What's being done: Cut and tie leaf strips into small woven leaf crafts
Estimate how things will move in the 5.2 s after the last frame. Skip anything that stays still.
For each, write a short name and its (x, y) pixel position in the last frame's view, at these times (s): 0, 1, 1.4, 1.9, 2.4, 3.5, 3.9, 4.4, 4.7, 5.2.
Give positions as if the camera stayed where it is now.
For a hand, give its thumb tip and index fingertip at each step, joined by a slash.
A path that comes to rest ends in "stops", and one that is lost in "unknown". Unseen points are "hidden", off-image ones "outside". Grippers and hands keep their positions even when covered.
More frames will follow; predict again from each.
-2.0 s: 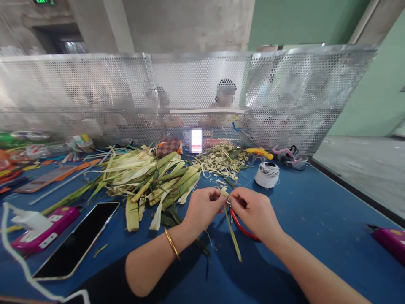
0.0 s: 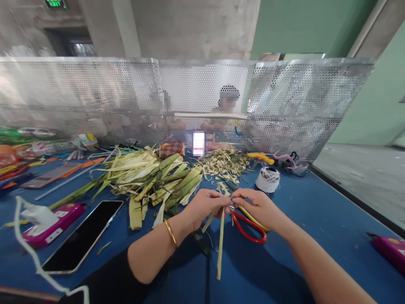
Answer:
pale green woven leaf strip craft: (225, 205) (221, 199) (221, 201) (221, 200) (217, 197) (228, 208) (233, 217) (224, 199) (225, 198) (220, 192)
left hand: (235, 202)/(234, 209) (232, 199)/(228, 204) (232, 197)/(228, 202) (231, 196)/(227, 202) (228, 192)/(225, 197) (237, 204)/(233, 217) (242, 214)/(239, 224) (233, 197)/(233, 197) (233, 199)/(232, 197) (227, 193)/(227, 193)
right hand: (234, 196)/(232, 202) (225, 213)/(217, 214) (221, 220)/(222, 227) (219, 228)/(219, 237) (226, 201)/(232, 214) (231, 196)/(230, 207) (232, 197)/(231, 200) (220, 208)/(229, 222) (225, 210)/(235, 222) (233, 196)/(234, 200)

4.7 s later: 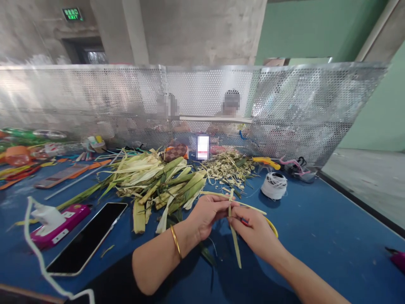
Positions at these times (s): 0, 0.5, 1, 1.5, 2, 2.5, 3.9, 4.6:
pale green woven leaf strip craft: (230, 204) (226, 197) (226, 199) (231, 208) (235, 215) (241, 228) (228, 198) (224, 197)
left hand: (239, 205)/(238, 203) (233, 199)/(233, 199) (231, 197)/(231, 205) (235, 203)/(230, 208) (243, 219)/(238, 228) (245, 227)/(245, 235) (231, 192)/(232, 201) (232, 198)/(230, 198)
right hand: (231, 217)/(241, 230) (239, 203)/(240, 207) (238, 208)/(244, 226) (236, 205)/(235, 209) (235, 205)/(234, 215) (236, 206)/(237, 212) (243, 200)/(240, 201) (232, 211)/(234, 217)

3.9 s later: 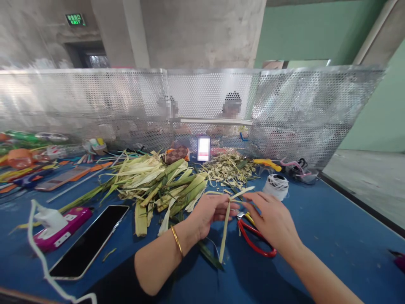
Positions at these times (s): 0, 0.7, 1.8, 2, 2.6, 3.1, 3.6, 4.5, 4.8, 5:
pale green woven leaf strip craft: (230, 201) (227, 199) (227, 209) (222, 201) (226, 206) (231, 206) (235, 209) (229, 206) (238, 208) (239, 209)
left hand: (233, 195)/(234, 204) (234, 200)/(232, 200) (231, 203)/(237, 213) (224, 194)/(233, 200) (229, 195)/(236, 201) (236, 196)/(238, 207) (237, 204)/(237, 207) (233, 203)/(230, 204) (247, 216)/(244, 218) (248, 220)/(247, 223)
right hand: (245, 203)/(242, 204) (234, 214)/(236, 220) (240, 219)/(236, 222) (238, 217)/(233, 218) (224, 228)/(218, 229) (240, 201)/(239, 209) (239, 201)/(238, 206) (236, 218)/(225, 215) (243, 204)/(241, 210) (241, 203)/(247, 214)

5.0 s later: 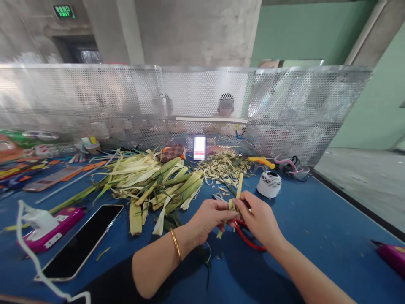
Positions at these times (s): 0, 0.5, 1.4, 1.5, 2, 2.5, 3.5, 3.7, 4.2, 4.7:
pale green woven leaf strip craft: (233, 205) (220, 195) (229, 202) (229, 202) (226, 196) (229, 201) (238, 221) (239, 219) (229, 208) (225, 204)
left hand: (241, 216)/(240, 218) (226, 199)/(227, 198) (234, 205)/(235, 208) (234, 206)/(234, 208) (232, 203)/(228, 202) (229, 207)/(224, 203) (236, 229)/(240, 239) (243, 229)/(240, 239) (238, 208)/(234, 219) (231, 204)/(233, 210)
right hand: (235, 200)/(241, 210) (234, 203)/(234, 205) (248, 190)/(246, 192) (251, 189)/(249, 193) (239, 201)/(240, 210) (236, 203)/(237, 212) (246, 188)/(247, 197) (247, 187)/(248, 194) (244, 189)/(246, 195) (245, 193)/(246, 196)

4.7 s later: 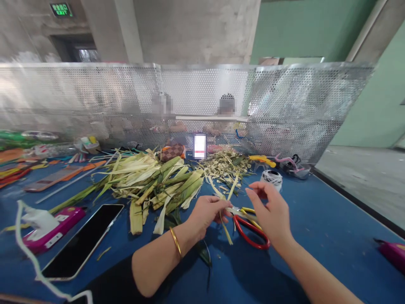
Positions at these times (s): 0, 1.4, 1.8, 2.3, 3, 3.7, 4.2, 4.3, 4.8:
pale green woven leaf strip craft: (225, 203) (220, 196) (222, 199) (234, 212) (240, 219) (236, 212) (227, 192) (226, 192) (227, 197)
left hand: (232, 203)/(233, 209) (232, 196)/(229, 201) (232, 198)/(227, 205) (241, 208)/(238, 219) (253, 229)/(250, 238) (241, 209)/(238, 221) (235, 198)/(235, 196) (234, 196)/(233, 194) (236, 200)/(232, 197)
right hand: (246, 192)/(247, 195) (235, 201)/(232, 205) (238, 201)/(242, 215) (237, 195)/(244, 208) (235, 202)/(240, 212) (235, 197)/(237, 211) (258, 190)/(254, 193) (239, 199)/(237, 206) (226, 208)/(232, 220)

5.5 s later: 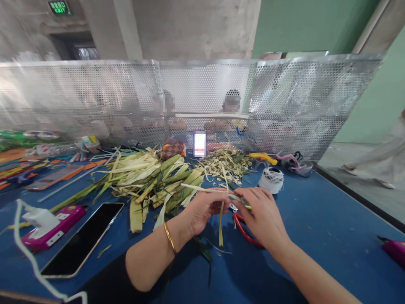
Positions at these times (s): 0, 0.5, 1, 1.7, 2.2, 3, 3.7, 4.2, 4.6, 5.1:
pale green woven leaf strip craft: (225, 195) (224, 197) (232, 207) (238, 214) (232, 206) (228, 196) (225, 197) (223, 197) (223, 202) (232, 204)
left hand: (233, 196)/(230, 197) (233, 195)/(227, 204) (240, 206)/(232, 215) (250, 226)/(244, 237) (238, 200)/(241, 214) (236, 198)/(236, 198) (231, 196)/(230, 195) (231, 193)/(231, 198) (232, 197)/(231, 202) (239, 205)/(238, 207)
right hand: (236, 200)/(234, 198) (234, 203)/(239, 220) (235, 197)/(241, 209) (235, 202)/(237, 211) (250, 188)/(247, 197) (248, 191)/(246, 198) (226, 212)/(232, 228) (235, 200)/(233, 203) (233, 199)/(237, 213) (236, 194)/(235, 198)

